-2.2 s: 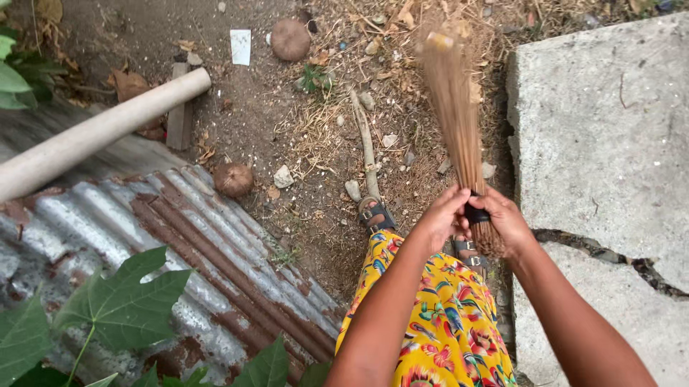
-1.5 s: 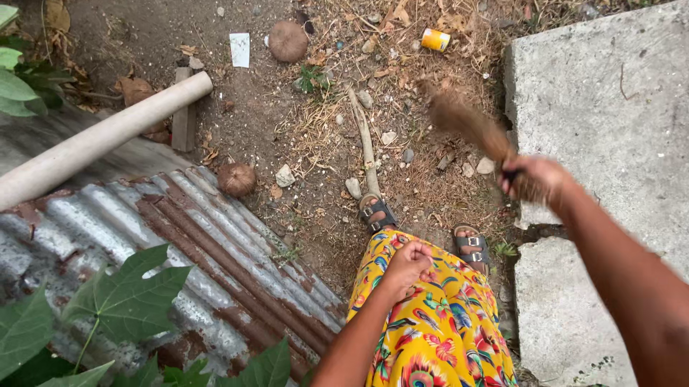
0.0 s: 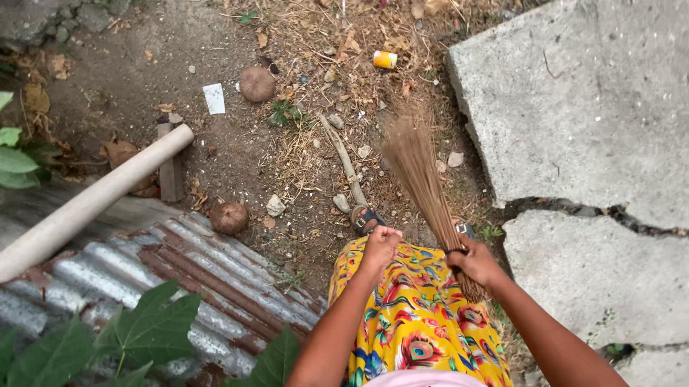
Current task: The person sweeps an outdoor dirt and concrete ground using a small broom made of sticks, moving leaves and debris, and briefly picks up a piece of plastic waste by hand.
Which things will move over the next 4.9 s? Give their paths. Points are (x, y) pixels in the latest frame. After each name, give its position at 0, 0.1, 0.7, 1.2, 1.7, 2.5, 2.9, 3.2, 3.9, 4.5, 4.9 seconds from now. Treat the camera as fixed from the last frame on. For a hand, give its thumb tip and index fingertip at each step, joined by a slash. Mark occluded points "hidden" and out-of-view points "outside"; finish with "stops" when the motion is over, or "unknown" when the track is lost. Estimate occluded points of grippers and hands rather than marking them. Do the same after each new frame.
stick broom: (431, 204) (437, 219) (508, 201) (577, 174) (553, 181) (445, 204) (435, 205) (471, 217) (598, 224) (544, 175) (577, 228)
left hand: (400, 234)/(396, 235) (406, 238)/(402, 234) (438, 221)/(438, 215) (548, 175)/(550, 184) (563, 188)/(556, 189) (449, 209)/(442, 211) (439, 211)/(431, 208) (474, 223)/(468, 215) (588, 240)/(567, 230) (525, 194)/(512, 199) (542, 247)/(524, 243)
right hand: (450, 252)/(445, 240) (456, 258)/(449, 249) (543, 235)/(533, 231) (613, 202)/(604, 206) (627, 223)/(613, 223) (471, 258)/(461, 252) (446, 258)/(439, 245) (476, 264)/(467, 258) (592, 265)/(583, 258) (499, 185)/(497, 184) (511, 240)/(512, 237)

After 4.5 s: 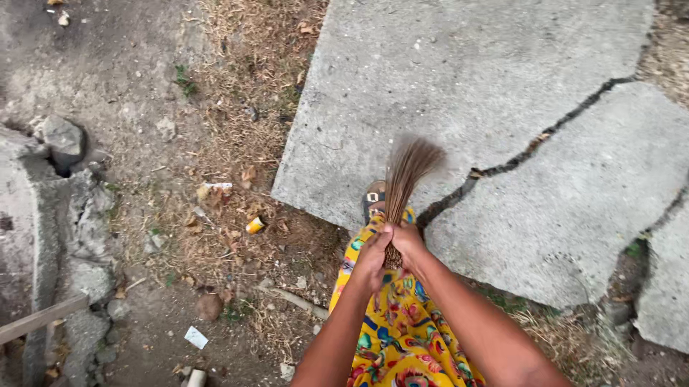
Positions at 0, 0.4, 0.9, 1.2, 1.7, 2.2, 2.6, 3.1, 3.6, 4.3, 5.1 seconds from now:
stick broom: (402, 197) (451, 218) (328, 201) (392, 154) (343, 162) (486, 125) (371, 137) (514, 94) (345, 92) (458, 26) outside
left hand: (388, 229)/(396, 232) (423, 263)/(426, 260) (338, 225)/(337, 226) (390, 197)/(387, 192) (336, 178)/(340, 198) (462, 173)/(455, 169) (363, 166)/(372, 176) (462, 156)/(453, 154) (342, 121)/(346, 124) (408, 66)/(413, 91) (482, 19)/(475, 26)
right hand: (384, 226)/(384, 226) (419, 263)/(422, 258) (331, 228)/(330, 226) (392, 200)/(394, 188) (337, 187)/(338, 185) (460, 162)/(465, 157) (343, 183)/(347, 182) (480, 158)/(502, 147) (336, 145)/(346, 132) (402, 76)/(404, 82) (472, 24)/(477, 29)

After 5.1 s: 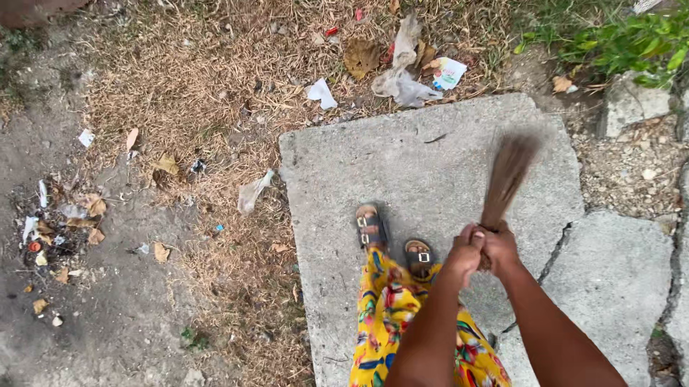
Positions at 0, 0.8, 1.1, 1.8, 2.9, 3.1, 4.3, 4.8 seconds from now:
stick broom: (501, 193) (438, 220) (519, 227) (571, 212) (456, 128) (402, 113) (382, 79) (399, 44)
long white plastic bag: (406, 43) (406, 43) (406, 43) (406, 43) (406, 43) (388, 18) outside outside
translucent plastic bag: (406, 88) (406, 88) (406, 88) (406, 88) (406, 88) (334, 96) outside outside
large brown leaf: (362, 57) (362, 57) (362, 57) (362, 57) (362, 57) (353, 53) outside outside
left hand: (478, 234)/(471, 227) (462, 278)/(463, 272) (463, 276)/(467, 272) (418, 262)/(429, 263) (453, 155)/(466, 161) (435, 144)/(425, 147) (425, 141)/(421, 135) (426, 110)/(415, 104)
right hand: (470, 234)/(473, 228) (462, 293)/(471, 257) (519, 277)/(529, 257) (619, 291)/(622, 247) (464, 181)/(467, 165) (446, 170)/(448, 144) (423, 150)/(427, 116) (426, 117)/(435, 89)

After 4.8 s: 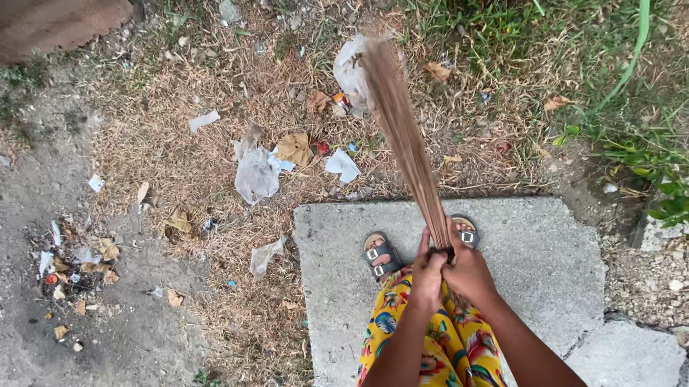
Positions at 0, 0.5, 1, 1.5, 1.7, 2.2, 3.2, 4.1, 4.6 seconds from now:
stick broom: (412, 161) (382, 155) (383, 186) (494, 189) (441, 192) (372, 176) (363, 176) (411, 211) (383, 184)
long white plastic bag: (352, 70) (352, 70) (352, 70) (352, 70) (352, 70) (323, 99) (216, 23) stops
left hand: (445, 253)/(428, 229) (425, 214)/(428, 205) (433, 241)/(414, 225) (450, 215)/(452, 219) (475, 243)/(474, 241) (423, 226)/(405, 216) (414, 220)/(394, 206) (423, 243)/(424, 231) (400, 226)/(397, 217)
right hand: (444, 263)/(454, 221) (435, 228)/(431, 189) (434, 258)/(431, 218) (498, 232)/(504, 224) (496, 286)/(500, 243) (422, 235)/(417, 213) (414, 226)/(406, 196) (421, 252)/(411, 229) (414, 247)/(412, 216)

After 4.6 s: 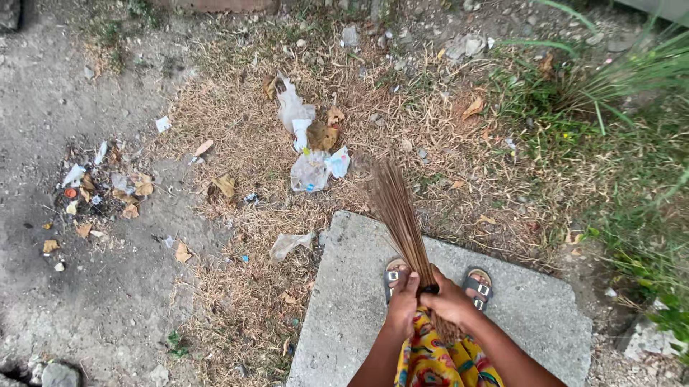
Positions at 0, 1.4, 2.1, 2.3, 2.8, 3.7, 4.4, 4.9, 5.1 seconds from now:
stick broom: (407, 236) (549, 95) outside outside outside outside outside outside outside
left hand: (414, 276)/(410, 266) (567, 121)/(566, 131) outside/(516, 3) outside outside outside outside outside outside
right hand: (424, 299)/(426, 270) (577, 142)/(566, 135) outside/(515, 5) outside outside outside outside outside outside

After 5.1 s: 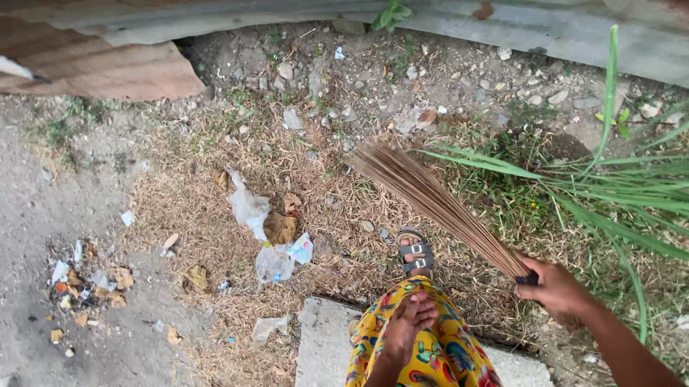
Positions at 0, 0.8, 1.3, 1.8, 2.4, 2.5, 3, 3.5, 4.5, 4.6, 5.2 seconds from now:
stick broom: (452, 218) (478, 210) (485, 205) (499, 166) (476, 176) (473, 175) (464, 177) (436, 202) (423, 252) (415, 242) (403, 227)
crumpled dirty gray plastic scrap: (411, 119) (411, 119) (411, 119) (385, 109) (407, 117) (411, 118) (387, 112) (345, 175) (295, 198) (273, 209) (222, 217)
left hand: (412, 297)/(426, 295) (407, 279)/(413, 287) (404, 214)/(407, 217) (389, 122)/(390, 117) (401, 127)/(411, 121) (403, 130)/(413, 125) (374, 114)/(377, 108) (331, 173)/(331, 172) (273, 203)/(272, 199) (248, 219)/(248, 218) (361, 241)/(365, 246)
right hand: (517, 294)/(519, 254) (472, 264)/(481, 248) (495, 249)/(501, 252) (487, 230)/(482, 238) (475, 238)/(472, 242) (475, 239)/(472, 242) (465, 240)/(463, 240) (432, 252)/(435, 247) (417, 291)/(420, 293) (406, 281)/(412, 278) (407, 275)/(409, 278)

